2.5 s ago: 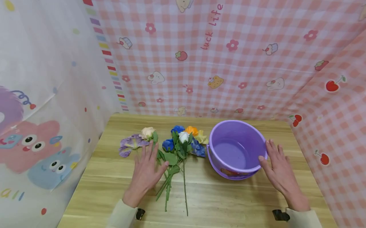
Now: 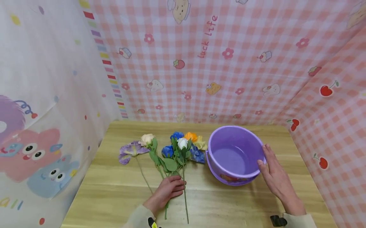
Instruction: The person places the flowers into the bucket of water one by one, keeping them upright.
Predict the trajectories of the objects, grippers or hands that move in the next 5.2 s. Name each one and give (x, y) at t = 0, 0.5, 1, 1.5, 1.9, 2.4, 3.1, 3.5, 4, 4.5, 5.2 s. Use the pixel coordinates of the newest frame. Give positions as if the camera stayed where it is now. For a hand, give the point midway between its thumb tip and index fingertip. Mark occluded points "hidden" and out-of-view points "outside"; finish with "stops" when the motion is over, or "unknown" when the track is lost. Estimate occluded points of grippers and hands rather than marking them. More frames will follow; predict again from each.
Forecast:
white rose: (182, 143) (182, 144) (183, 141) (178, 115) (186, 90) (199, 76) (228, 88) (248, 102) (268, 113) (266, 124) (266, 124)
left hand: (180, 176) (182, 178) (182, 177) (180, 156) (189, 139) (205, 125) (225, 131) (232, 139) (235, 141) (236, 141) (211, 143)

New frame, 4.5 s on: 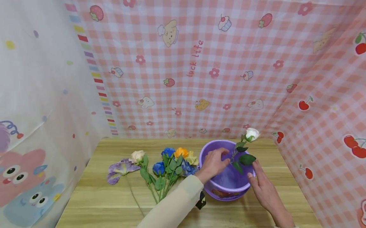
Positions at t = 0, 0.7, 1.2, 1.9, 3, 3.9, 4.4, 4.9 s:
blue rose: (168, 153) (168, 153) (168, 153) (168, 153) (168, 153) (169, 142) (172, 121) (190, 96)
left hand: (226, 153) (202, 155) (173, 161) (156, 172) (166, 181) (161, 174) (164, 159) (180, 144)

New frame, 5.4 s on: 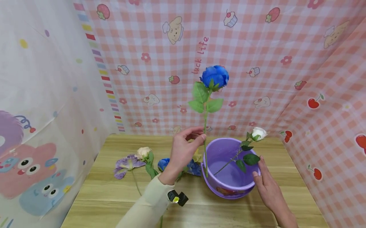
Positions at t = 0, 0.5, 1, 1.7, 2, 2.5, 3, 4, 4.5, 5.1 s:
blue rose: (215, 77) (224, 83) (235, 106) (244, 119) (239, 127) stops
left hand: (204, 132) (215, 132) (221, 146) (223, 151) (223, 150) (213, 149) (190, 152) (147, 169) (134, 176) (137, 179)

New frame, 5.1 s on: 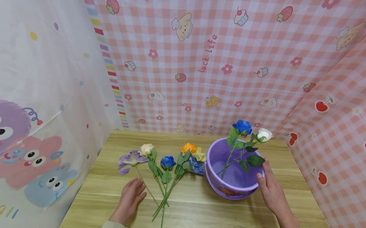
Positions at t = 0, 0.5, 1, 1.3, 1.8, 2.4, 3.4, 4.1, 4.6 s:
peach rose: (146, 149) (146, 149) (146, 149) (146, 149) (145, 148) (137, 148) (132, 126) (156, 102) (179, 93)
left hand: (139, 175) (142, 172) (151, 172) (155, 171) (157, 172) (155, 170) (152, 154) (169, 141) (187, 137)

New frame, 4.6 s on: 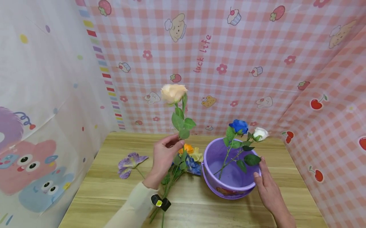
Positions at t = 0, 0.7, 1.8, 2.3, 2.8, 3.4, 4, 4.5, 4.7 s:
peach rose: (173, 94) (208, 92) (229, 114) (213, 132) stops
left hand: (183, 137) (209, 136) (219, 148) (219, 149) (194, 146) (174, 151) (167, 162) (168, 169) (168, 169)

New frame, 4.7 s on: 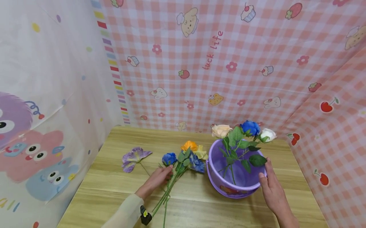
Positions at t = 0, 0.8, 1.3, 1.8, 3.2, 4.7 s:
orange rose: (189, 146) (191, 146) (192, 146) (196, 144) (199, 117) (231, 79)
left hand: (172, 166) (177, 173) (177, 173) (174, 170) (178, 154) (214, 136)

